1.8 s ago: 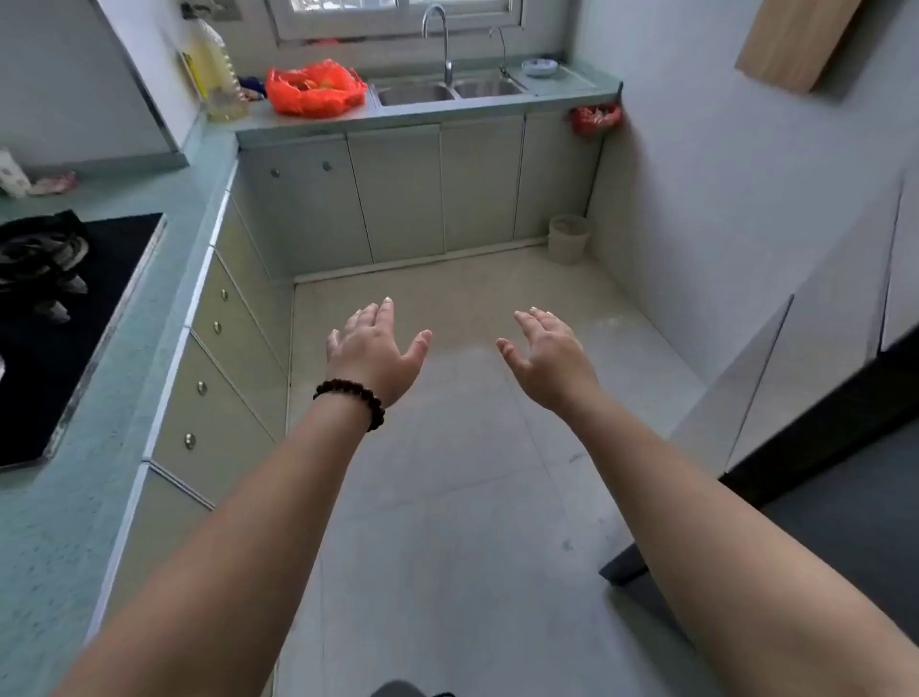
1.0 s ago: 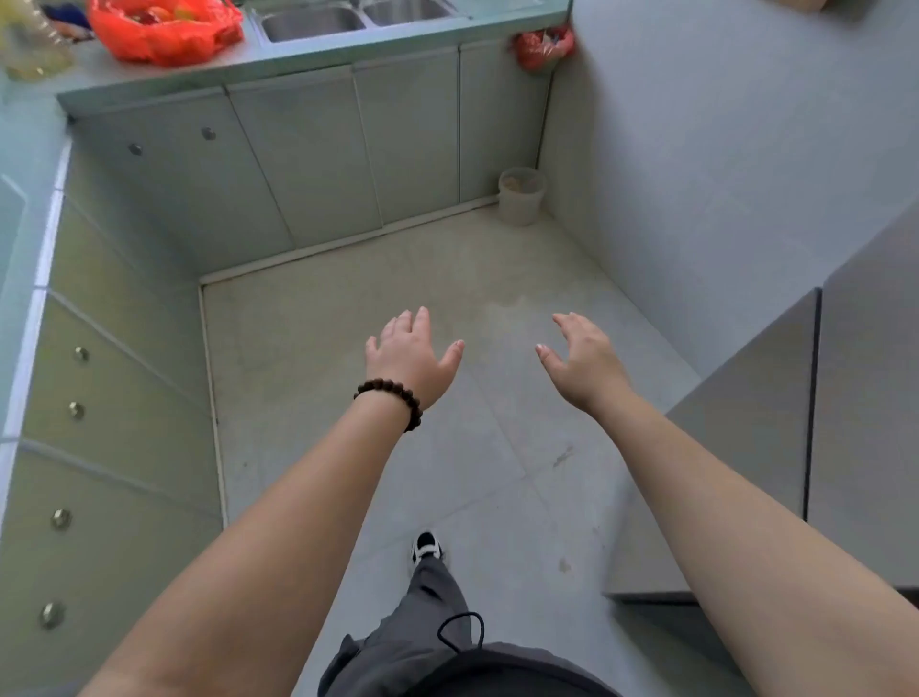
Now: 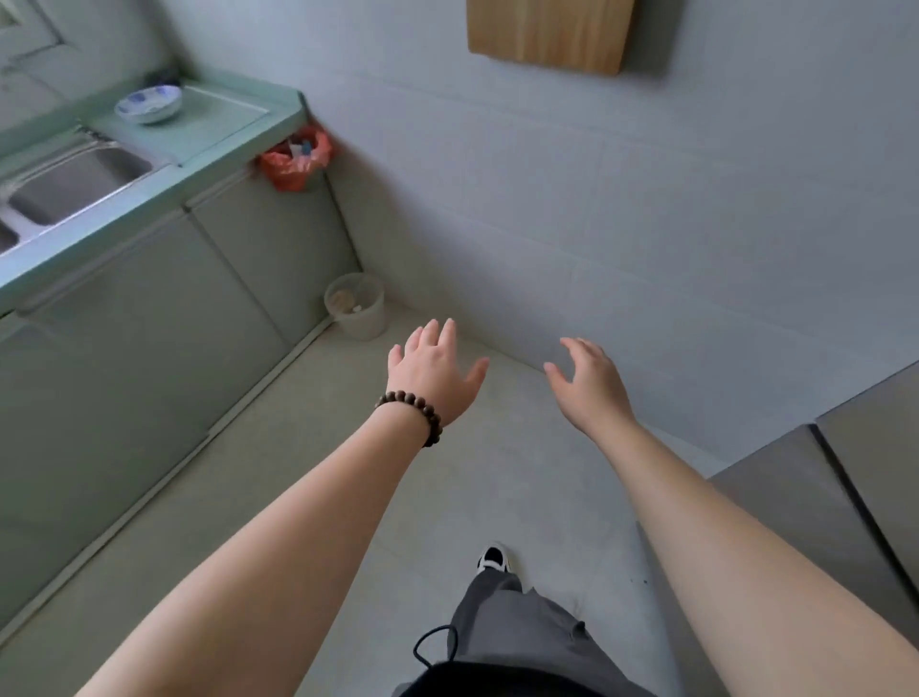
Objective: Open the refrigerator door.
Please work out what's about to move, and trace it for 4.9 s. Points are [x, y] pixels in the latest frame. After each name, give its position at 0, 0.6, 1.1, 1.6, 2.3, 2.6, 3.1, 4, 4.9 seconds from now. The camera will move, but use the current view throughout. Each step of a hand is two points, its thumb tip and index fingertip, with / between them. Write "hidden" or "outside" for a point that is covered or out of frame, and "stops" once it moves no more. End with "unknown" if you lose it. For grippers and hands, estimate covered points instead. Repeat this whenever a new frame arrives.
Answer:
left hand: [482, 354]/[446, 313] [672, 239]/[668, 204] [770, 217]/[799, 185] [851, 185]/[899, 138] [890, 258]/outside [889, 372]/outside [834, 492]/outside unknown
right hand: [548, 363]/[564, 342] [706, 289]/[738, 282] [829, 284]/[899, 283] outside outside [806, 443]/[837, 475] unknown

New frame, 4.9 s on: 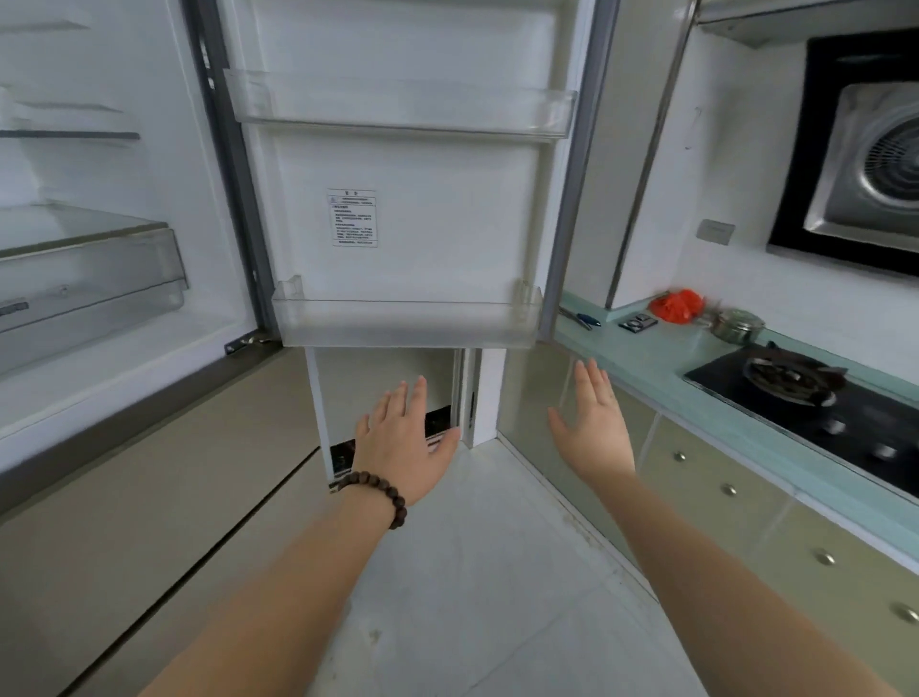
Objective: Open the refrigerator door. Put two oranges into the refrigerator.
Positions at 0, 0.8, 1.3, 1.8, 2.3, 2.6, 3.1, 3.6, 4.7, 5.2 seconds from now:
left hand: [455, 421]/[418, 371] outside unknown
right hand: [553, 407]/[582, 359] outside unknown

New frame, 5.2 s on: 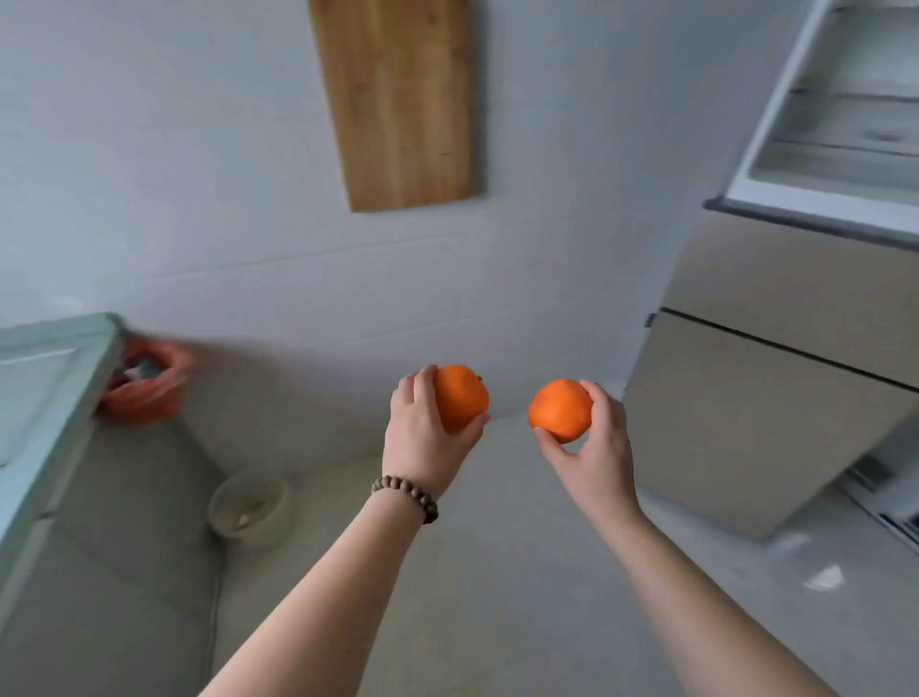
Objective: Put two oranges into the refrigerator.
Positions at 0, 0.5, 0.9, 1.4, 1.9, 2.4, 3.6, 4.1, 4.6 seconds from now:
round orange: [457, 397] [632, 324] [675, 241] [776, 162] [875, 90] [861, 68] [847, 61] stops
slightly flattened orange: [560, 410] [718, 358] [754, 273] [854, 178] outside outside [899, 68] stops
left hand: [485, 411]/[434, 363] [656, 335]/[622, 292] [691, 250]/[672, 216] [792, 173]/[772, 138] [889, 105]/[871, 71] [876, 74]/[852, 50] [865, 74]/[820, 63] [858, 79]/[833, 55] [761, 159]/[735, 134]
right hand: [537, 430]/[581, 382] [690, 364]/[749, 336] [727, 275]/[782, 251] [826, 187]/[883, 154] [913, 106]/outside [910, 77]/outside [892, 63]/outside [904, 89]/outside [763, 182]/[775, 163]

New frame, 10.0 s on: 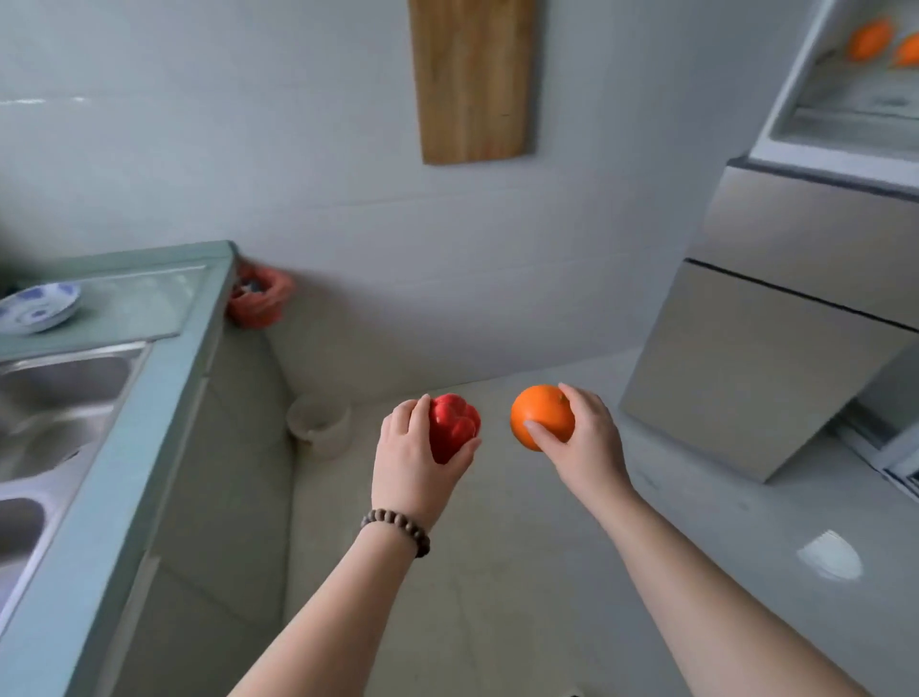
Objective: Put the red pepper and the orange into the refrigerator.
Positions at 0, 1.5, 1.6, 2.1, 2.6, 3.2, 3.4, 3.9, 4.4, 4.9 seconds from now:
large orange: [541, 417] [856, 170] [873, 150] [917, 42] [891, 48] stops
red bell pepper: [451, 427] [792, 154] [801, 142] [841, 89] [852, 73] [870, 46] [898, 15] outside outside outside
left hand: [475, 436]/[429, 394] [807, 159]/[783, 139] [816, 147]/[793, 127] [854, 95]/[834, 72] [866, 78]/[844, 61] [882, 56]/[867, 32] [908, 26]/[892, 1] outside outside outside
right hand: [529, 421]/[560, 382] [843, 167]/[881, 148] [860, 147]/[898, 129] [906, 43]/outside [884, 47]/[909, 25] [913, 38]/outside outside outside stops

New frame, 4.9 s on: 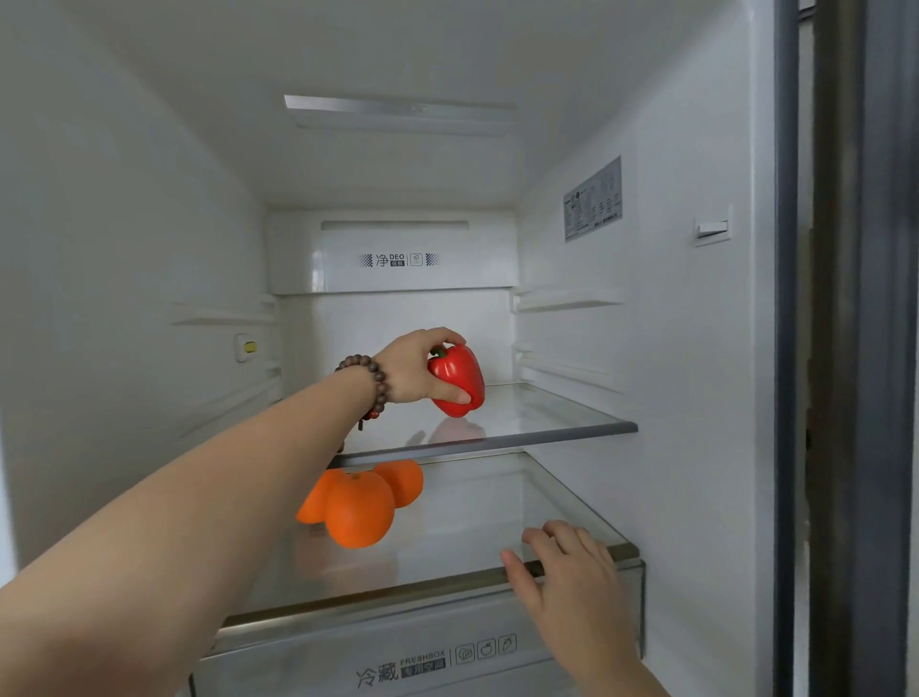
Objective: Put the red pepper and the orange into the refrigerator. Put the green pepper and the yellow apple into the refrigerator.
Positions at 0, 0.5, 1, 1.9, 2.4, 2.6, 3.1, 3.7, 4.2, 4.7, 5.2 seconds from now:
red bell pepper: [455, 379] [496, 362] [507, 362] [505, 368] [505, 368] [505, 368] [505, 368] hidden hidden hidden hidden
left hand: [468, 395]/[465, 343] [495, 382]/[493, 345] [512, 379]/[497, 351] [497, 338]/[463, 314] [476, 607]/[460, 513] outside unknown
right hand: [510, 551]/[524, 553] [506, 551]/[522, 549] [506, 556]/[523, 543] [510, 554]/[527, 552] [576, 652]/[588, 607] outside unknown

